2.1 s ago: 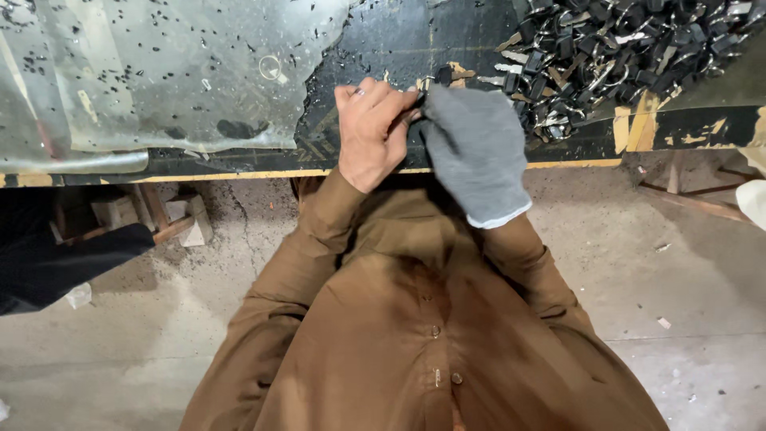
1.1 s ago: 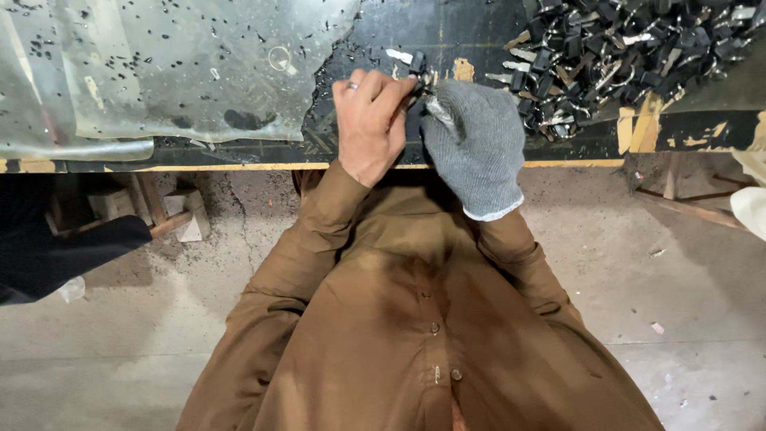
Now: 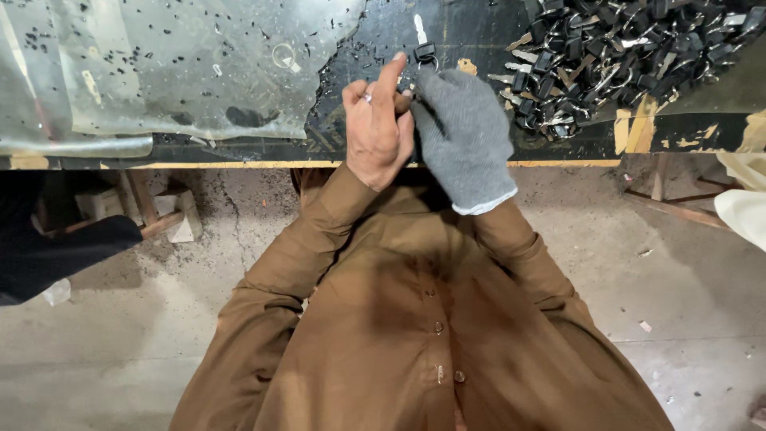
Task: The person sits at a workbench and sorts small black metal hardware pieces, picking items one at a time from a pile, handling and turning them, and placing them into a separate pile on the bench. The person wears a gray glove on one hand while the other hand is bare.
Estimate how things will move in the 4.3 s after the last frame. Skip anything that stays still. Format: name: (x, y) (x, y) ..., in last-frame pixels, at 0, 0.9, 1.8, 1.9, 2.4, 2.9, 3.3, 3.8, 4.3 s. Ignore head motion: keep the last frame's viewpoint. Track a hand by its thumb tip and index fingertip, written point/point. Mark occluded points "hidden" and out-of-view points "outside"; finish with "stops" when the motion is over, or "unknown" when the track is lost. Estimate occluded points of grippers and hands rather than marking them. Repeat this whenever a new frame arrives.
tape-wrapped trimming blade: hidden (422, 134) (489, 140) (480, 147) (453, 123) (452, 119) hidden hidden hidden
black-headed keys on ring: (425, 60) (415, 94) hidden hidden hidden hidden hidden hidden hidden
black-headed keys on ring: hidden hidden (452, 112) (450, 153) (430, 86) (435, 85) (434, 68) (440, 72) (426, 76)
left hand: (401, 112)/(395, 60) (396, 133)/(404, 95) (423, 117)/(460, 82) (431, 152)/(458, 131) (406, 121)/(419, 102) (413, 109)/(420, 93) (411, 109)/(420, 87) (411, 113)/(407, 76) (396, 120)/(394, 87)
right hand: (418, 107)/(420, 77) (440, 119)/(431, 90) (456, 153)/(492, 105) (448, 149)/(472, 105) (442, 130)/(455, 97) (442, 122)/(452, 92) (424, 111)/(432, 95) (428, 118)/(428, 88) (414, 132)/(413, 101)

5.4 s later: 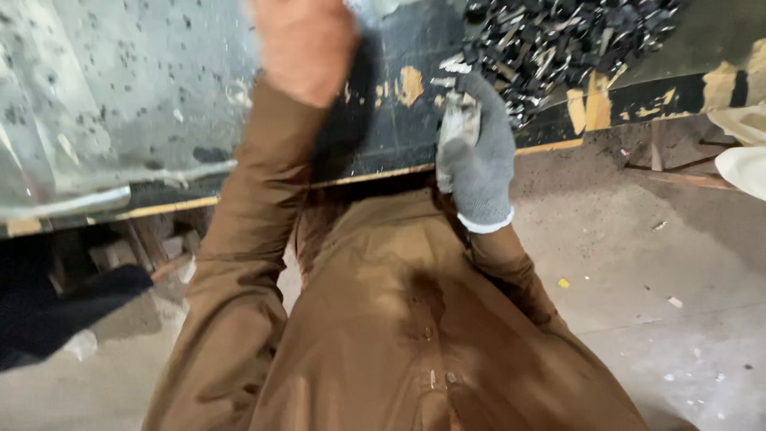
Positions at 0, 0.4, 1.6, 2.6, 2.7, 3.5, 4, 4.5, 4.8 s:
tape-wrapped trimming blade: (458, 122) (463, 139) (408, 134) (415, 120) (416, 119) (482, 139) (447, 125) (422, 123) (407, 121)
black-headed keys on ring: hidden hidden (394, 84) (374, 81) (372, 84) hidden hidden hidden hidden
black-headed keys on ring: hidden hidden hidden hidden hidden hidden (411, 116) (377, 98) (378, 99)
right hand: (447, 135)/(469, 83) (429, 155)/(460, 108) (408, 135)/(418, 111) (385, 123)/(380, 100) (409, 131)/(409, 97) (447, 148)/(488, 103) (425, 127)/(439, 87) (394, 135)/(393, 108) (398, 125)/(399, 95)

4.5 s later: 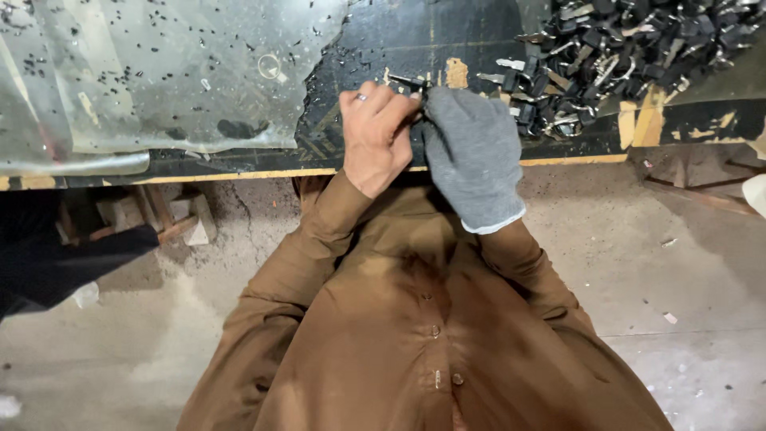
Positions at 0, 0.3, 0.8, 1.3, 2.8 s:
tape-wrapped trimming blade: (463, 120) (448, 116) (450, 118) (453, 119) hidden
left hand: (406, 117)/(418, 103) (411, 106)/(412, 94) (399, 105)/(417, 77) (416, 130)/(401, 85) (400, 104)/(404, 93)
right hand: (429, 128)/(433, 100) (437, 119)/(444, 87) (425, 119)/(427, 95) (441, 124)/(450, 97) (413, 112)/(411, 83)

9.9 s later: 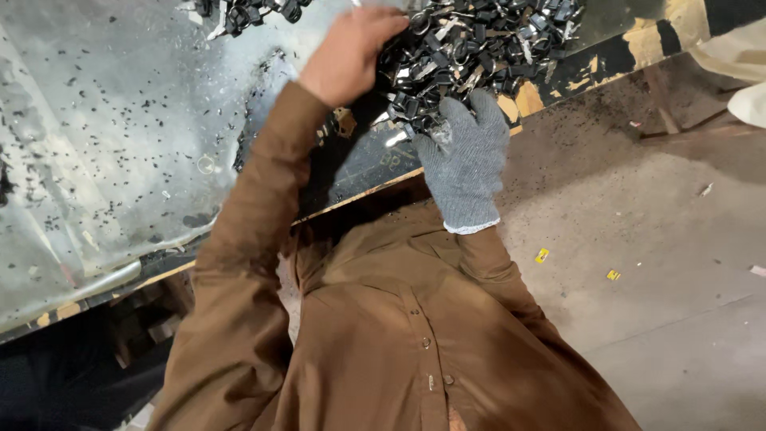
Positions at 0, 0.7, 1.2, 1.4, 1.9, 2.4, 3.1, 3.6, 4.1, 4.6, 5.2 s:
tape-wrapped trimming blade: (440, 134) (378, 157) (385, 182) (377, 202) (386, 136) (347, 158) (348, 168) (348, 175) (337, 171) hidden hidden
black-headed keys on ring: hidden hidden (314, 173) (355, 213) (338, 148) (342, 130) (330, 122) (314, 127) (325, 140) (311, 151) (316, 148)
right hand: (415, 136)/(443, 103) (359, 171)/(368, 134) (361, 198)/(366, 154) (355, 203)/(346, 167) (374, 149)/(376, 126) (345, 166)/(341, 144) (335, 159)/(326, 142) (345, 182)/(336, 154) (337, 178)/(325, 152) (329, 180)/(319, 162) (336, 182)/(324, 165)

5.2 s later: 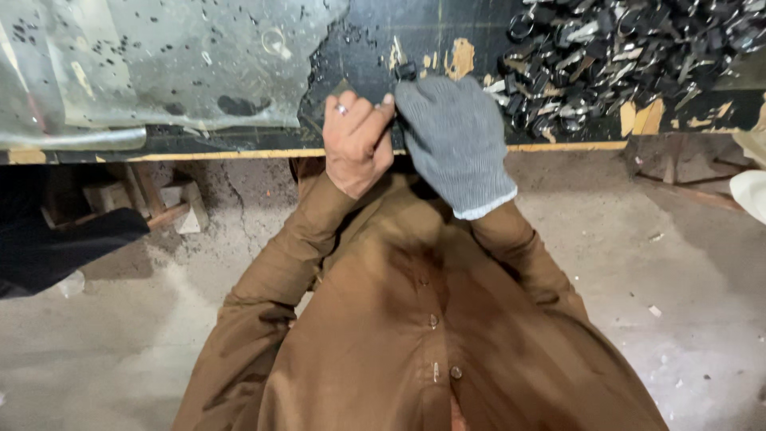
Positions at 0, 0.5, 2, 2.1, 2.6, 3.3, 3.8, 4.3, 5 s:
tape-wrapped trimming blade: hidden hidden hidden hidden hidden hidden hidden (425, 141) (473, 177)
black-headed keys on ring: hidden hidden (419, 67) (418, 62) (421, 56) (423, 48) (397, 40) (396, 109) hidden
left hand: (384, 112)/(392, 98) (390, 108)/(371, 64) (391, 103)/(403, 89) (391, 104)/(403, 92) (401, 91)/(405, 83) (398, 102)/(388, 52) (367, 87)/(373, 65) (387, 123)/(382, 75) (451, 66)/outside
right hand: (411, 124)/(407, 100) (413, 121)/(413, 93) (420, 108)/(421, 83) (422, 107)/(421, 77) (418, 101)/(419, 82) (416, 101)/(419, 69) (411, 122)/(412, 95) (421, 138)/(414, 107) (440, 195)/(465, 141)

